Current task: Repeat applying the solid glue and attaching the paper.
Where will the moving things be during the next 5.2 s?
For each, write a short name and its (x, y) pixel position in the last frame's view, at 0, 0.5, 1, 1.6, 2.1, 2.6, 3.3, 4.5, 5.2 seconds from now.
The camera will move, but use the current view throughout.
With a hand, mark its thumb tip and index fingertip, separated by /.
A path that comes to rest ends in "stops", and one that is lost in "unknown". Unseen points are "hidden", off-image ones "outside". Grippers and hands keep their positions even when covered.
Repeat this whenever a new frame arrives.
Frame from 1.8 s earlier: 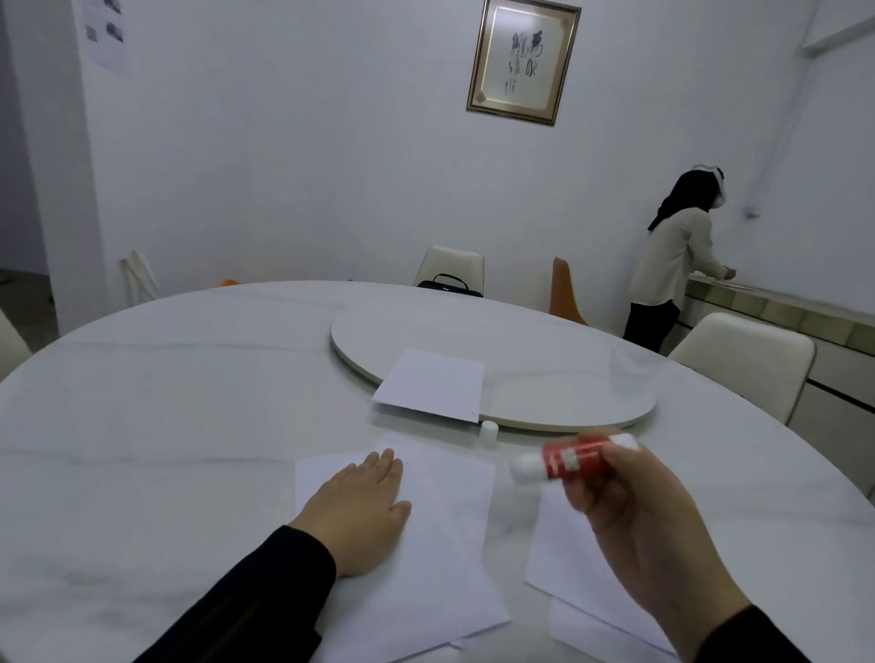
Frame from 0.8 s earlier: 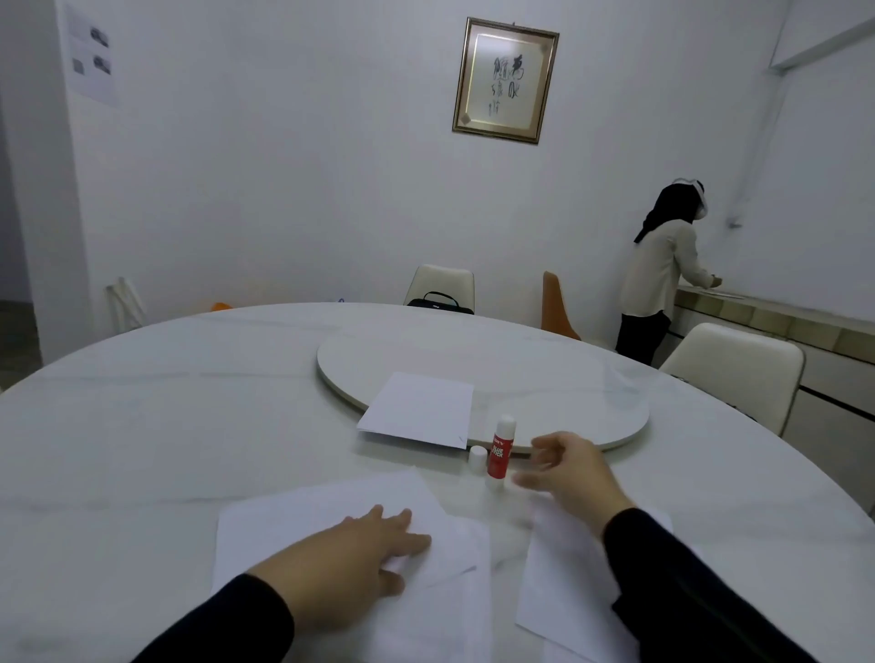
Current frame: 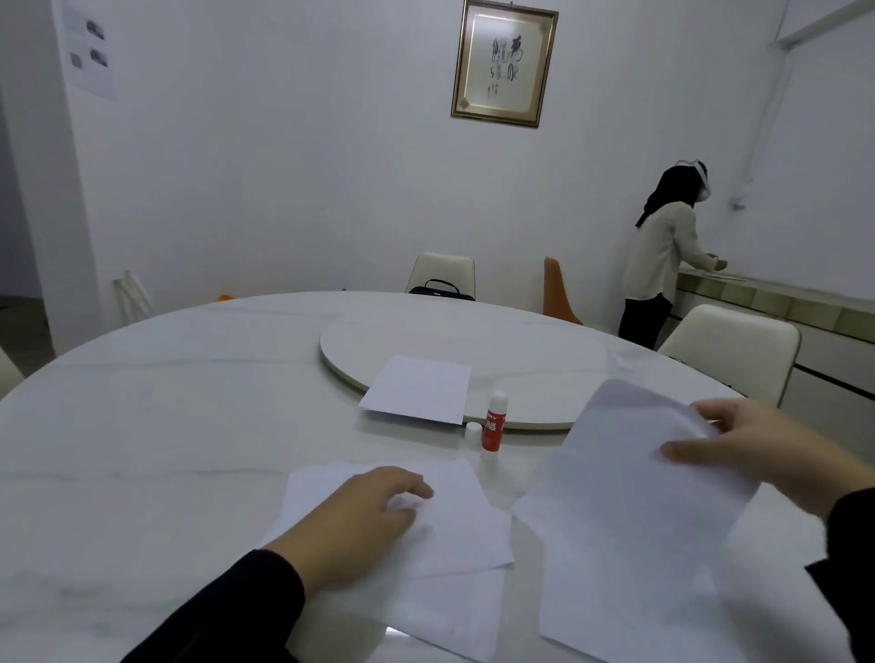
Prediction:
white paper sheet: (390, 522) (381, 561) (381, 561) (381, 561) (381, 561) (381, 561) hidden hidden hidden
white paper sheet: (636, 492) (427, 447) (388, 498) (387, 508) (388, 512) (389, 512) (388, 524) stops
left hand: (415, 501)/(444, 492) (343, 441)/(360, 446) (292, 495)/(277, 510) (291, 515)/(278, 525) (292, 522)/(279, 528) (291, 529)/(283, 535) (381, 488)/(373, 437) (354, 502)/(331, 453) (346, 500)/(319, 452)
right hand: (663, 459)/(667, 445) (491, 435)/(491, 438) (474, 488)/(490, 513) (470, 503)/(482, 517) (469, 507)/(484, 517) (468, 508)/(485, 521) (394, 487)/(397, 440) (438, 497)/(446, 461) (439, 497)/(465, 454)

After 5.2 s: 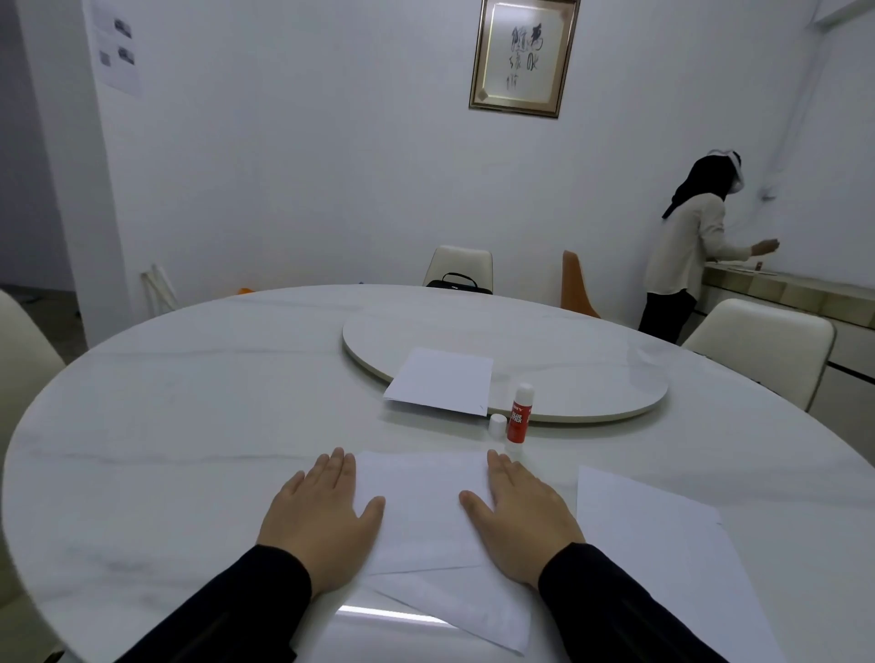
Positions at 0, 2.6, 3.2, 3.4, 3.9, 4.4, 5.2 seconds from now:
red and white glue stick: (518, 417) (518, 417) (521, 405) (521, 408) (492, 394) (461, 426) (480, 482)
white paper sheet: (421, 510) (440, 377) hidden hidden hidden hidden hidden
white paper sheet: (465, 600) (388, 519) (424, 530) (435, 522) (431, 548) stops
left hand: (375, 487)/(347, 440) (376, 474)/(367, 451) (406, 493)/(374, 457) (401, 487)/(385, 444) (445, 487)/(435, 444) (438, 487)/(434, 442) (434, 485)/(434, 443)
right hand: (466, 486)/(491, 445) (458, 413)/(475, 393) (503, 417)/(556, 420) (501, 411)/(534, 414) (477, 395)/(500, 379) (453, 438)/(450, 430) (476, 497)/(466, 485)

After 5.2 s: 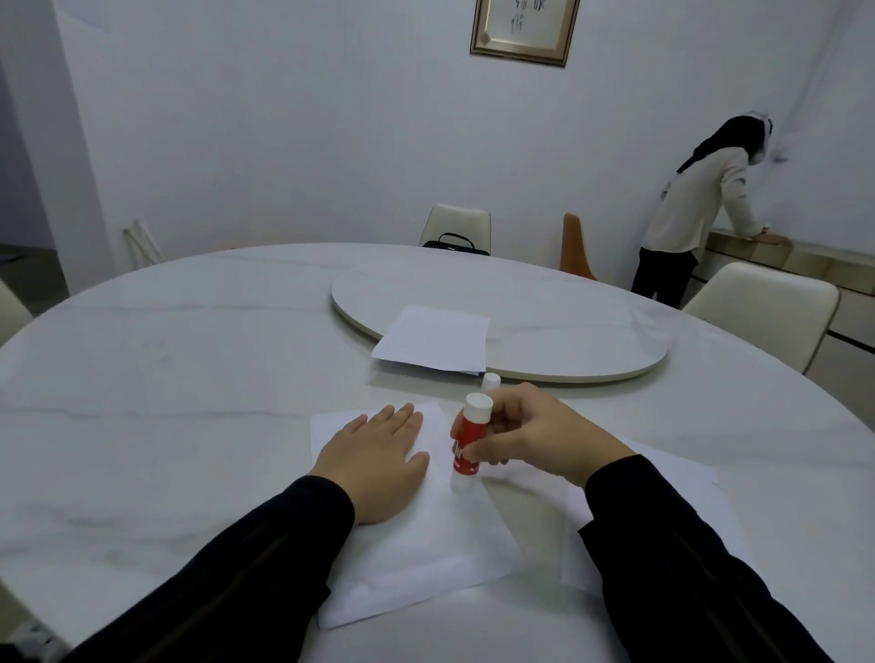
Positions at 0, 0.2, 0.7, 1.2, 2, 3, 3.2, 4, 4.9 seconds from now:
red and white glue stick: (470, 440) (486, 464) (540, 423) (511, 393) (470, 433) (532, 371) (510, 389) (457, 438) (529, 362)
white paper sheet: (410, 506) (410, 506) (375, 484) (359, 476) (357, 474) (341, 499) (367, 511) (380, 510) (362, 511)
left hand: (423, 444)/(423, 401) (421, 443)/(422, 401) (379, 429)/(351, 391) (444, 460)/(418, 407) (440, 468)/(436, 420) (403, 465)/(398, 434) (413, 459)/(430, 434) (416, 452)/(434, 411) (408, 467)/(415, 416)
right hand: (465, 456)/(456, 443) (480, 481)/(463, 468) (550, 436)/(518, 414) (498, 395)/(504, 382) (457, 437)/(460, 429) (523, 363)/(524, 364) (496, 386)/(500, 385) (450, 452)/(448, 438) (515, 357)/(519, 350)

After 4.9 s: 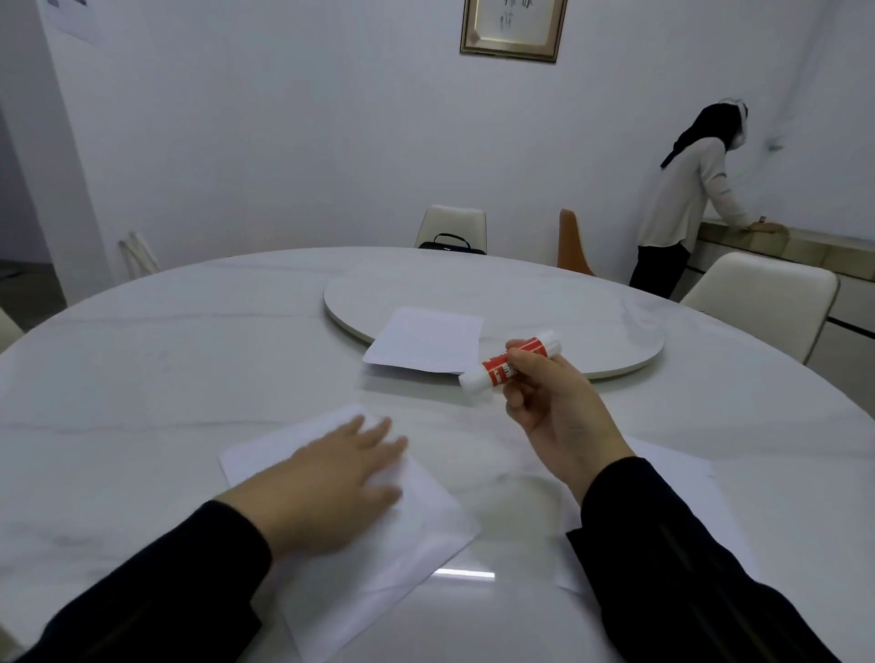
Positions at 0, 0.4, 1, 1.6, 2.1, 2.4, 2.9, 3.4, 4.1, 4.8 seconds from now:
red and white glue stick: (511, 362) (476, 400) (455, 432) (509, 372) (526, 367) (520, 364) (527, 364) stops
white paper sheet: (349, 519) (335, 500) (409, 508) (409, 508) (409, 508) (409, 508) (409, 508) (409, 508) (409, 508) hidden
white paper sheet with nicked edge: (663, 519) (663, 519) (663, 519) (663, 519) (663, 519) (663, 519) (691, 535) (732, 366) (435, 439) (415, 477)
left hand: (397, 472)/(405, 420) (419, 482)/(415, 420) (412, 472)/(418, 425) (409, 471)/(416, 424) (482, 481)/(475, 429) (483, 480)/(476, 429) (477, 479)/(468, 428) (507, 399)/(510, 391) (313, 446)/(310, 447) (298, 484)/(277, 500)
right hand: (501, 357)/(506, 350) (464, 401)/(473, 396) (446, 450)/(447, 434) (520, 389)/(519, 370) (524, 381)/(527, 363) (508, 378)/(529, 357) (635, 533)/(644, 427) (779, 379)/(684, 337) (508, 438)/(511, 437) (510, 471)/(531, 488)

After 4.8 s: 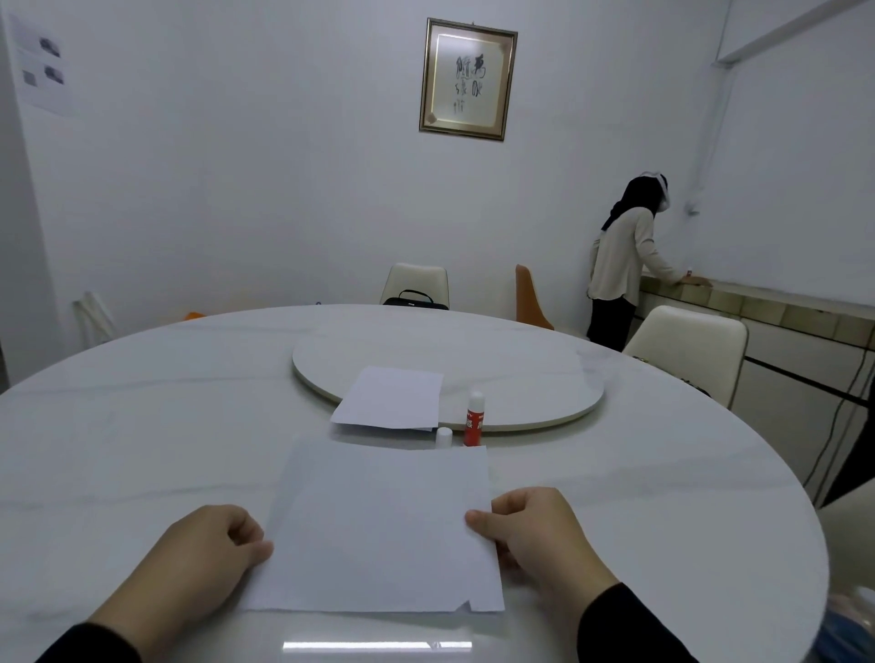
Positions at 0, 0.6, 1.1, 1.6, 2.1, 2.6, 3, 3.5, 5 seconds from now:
white paper sheet with nicked edge: (380, 526) (377, 532) (379, 532) (378, 542) (387, 544) (385, 546) (392, 545) (424, 542) hidden
stack of white paper sheets: (391, 398) (391, 398) (391, 398) (391, 398) (391, 398) (391, 398) (391, 398) (395, 397) (373, 507)
left hand: (271, 543)/(253, 559) (265, 551)/(255, 559) (269, 554)/(258, 560) (270, 551)/(260, 545) (381, 504)/(371, 461) (358, 518)/(342, 469) (354, 514)/(318, 473) (393, 421)/(384, 417) (285, 488)/(296, 491)
right hand: (465, 517)/(482, 531) (461, 524)/(484, 533) (463, 525)/(482, 534) (462, 523)/(478, 528) (401, 519)/(424, 474) (419, 540)/(438, 485) (434, 558)/(453, 490) (534, 463)/(520, 500) (465, 516)/(454, 496)

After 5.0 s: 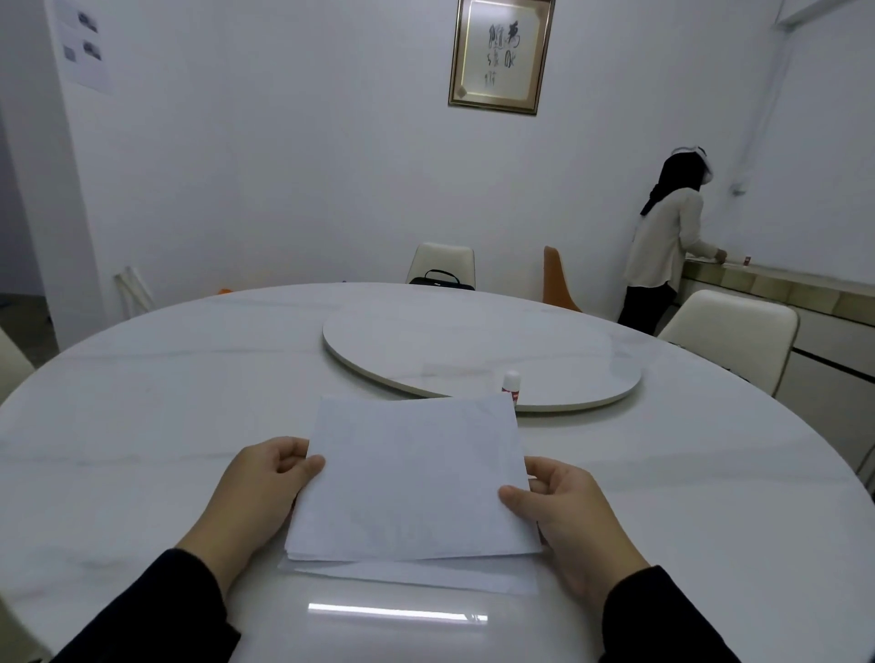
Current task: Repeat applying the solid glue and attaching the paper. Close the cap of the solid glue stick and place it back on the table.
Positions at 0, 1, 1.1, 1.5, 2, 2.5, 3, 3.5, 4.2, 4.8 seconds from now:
red and white glue stick: (510, 391) (510, 391) (510, 391) (510, 391) (509, 398) (440, 402) (432, 395) (431, 397) (430, 396) (420, 395)
stack of white paper sheets: (414, 478) (414, 517) (415, 518) (418, 518) (432, 508) stops
left hand: (321, 457)/(332, 461) (321, 487)/(319, 463) (321, 488)/(317, 461) (329, 473)/(345, 465) (331, 473)/(346, 476) (462, 380)/(462, 395) (437, 383)/(448, 378) (430, 384)/(445, 377) (427, 381)/(442, 375) (418, 381)/(434, 373)
right hand: (502, 494)/(491, 473) (509, 516)/(513, 523) (509, 520)/(514, 525) (503, 501)/(514, 496) (496, 402)/(502, 409) (442, 410)/(430, 439) (438, 431)/(436, 426) (437, 425)/(441, 427) (430, 434)/(441, 416) (460, 411)/(450, 411)

